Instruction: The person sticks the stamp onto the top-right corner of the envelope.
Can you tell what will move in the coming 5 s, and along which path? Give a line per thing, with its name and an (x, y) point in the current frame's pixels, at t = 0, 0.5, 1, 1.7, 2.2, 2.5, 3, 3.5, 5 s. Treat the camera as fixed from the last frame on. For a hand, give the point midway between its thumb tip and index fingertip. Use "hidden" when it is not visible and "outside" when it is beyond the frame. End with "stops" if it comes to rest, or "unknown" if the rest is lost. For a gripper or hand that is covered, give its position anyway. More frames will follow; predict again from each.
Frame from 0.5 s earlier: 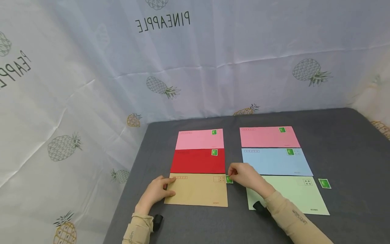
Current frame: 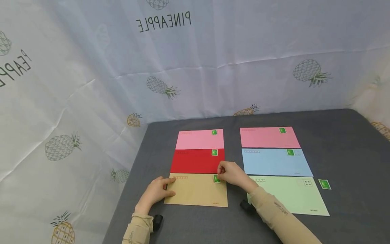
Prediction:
left hand: (174, 188) (174, 188) (174, 188) (177, 185) (195, 180) (210, 180) (235, 184) (248, 191) (253, 193)
right hand: (219, 178) (218, 179) (218, 180) (218, 180) (234, 172) (249, 170) (274, 171) (302, 173) (332, 184)

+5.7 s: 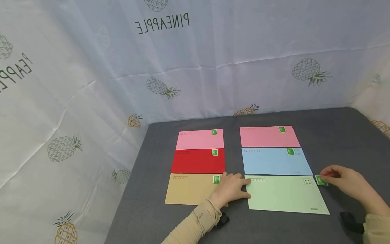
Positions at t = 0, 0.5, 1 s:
green postage stamp: (321, 180) (302, 180) (300, 180)
right hand: (325, 178) (306, 178) (304, 180)

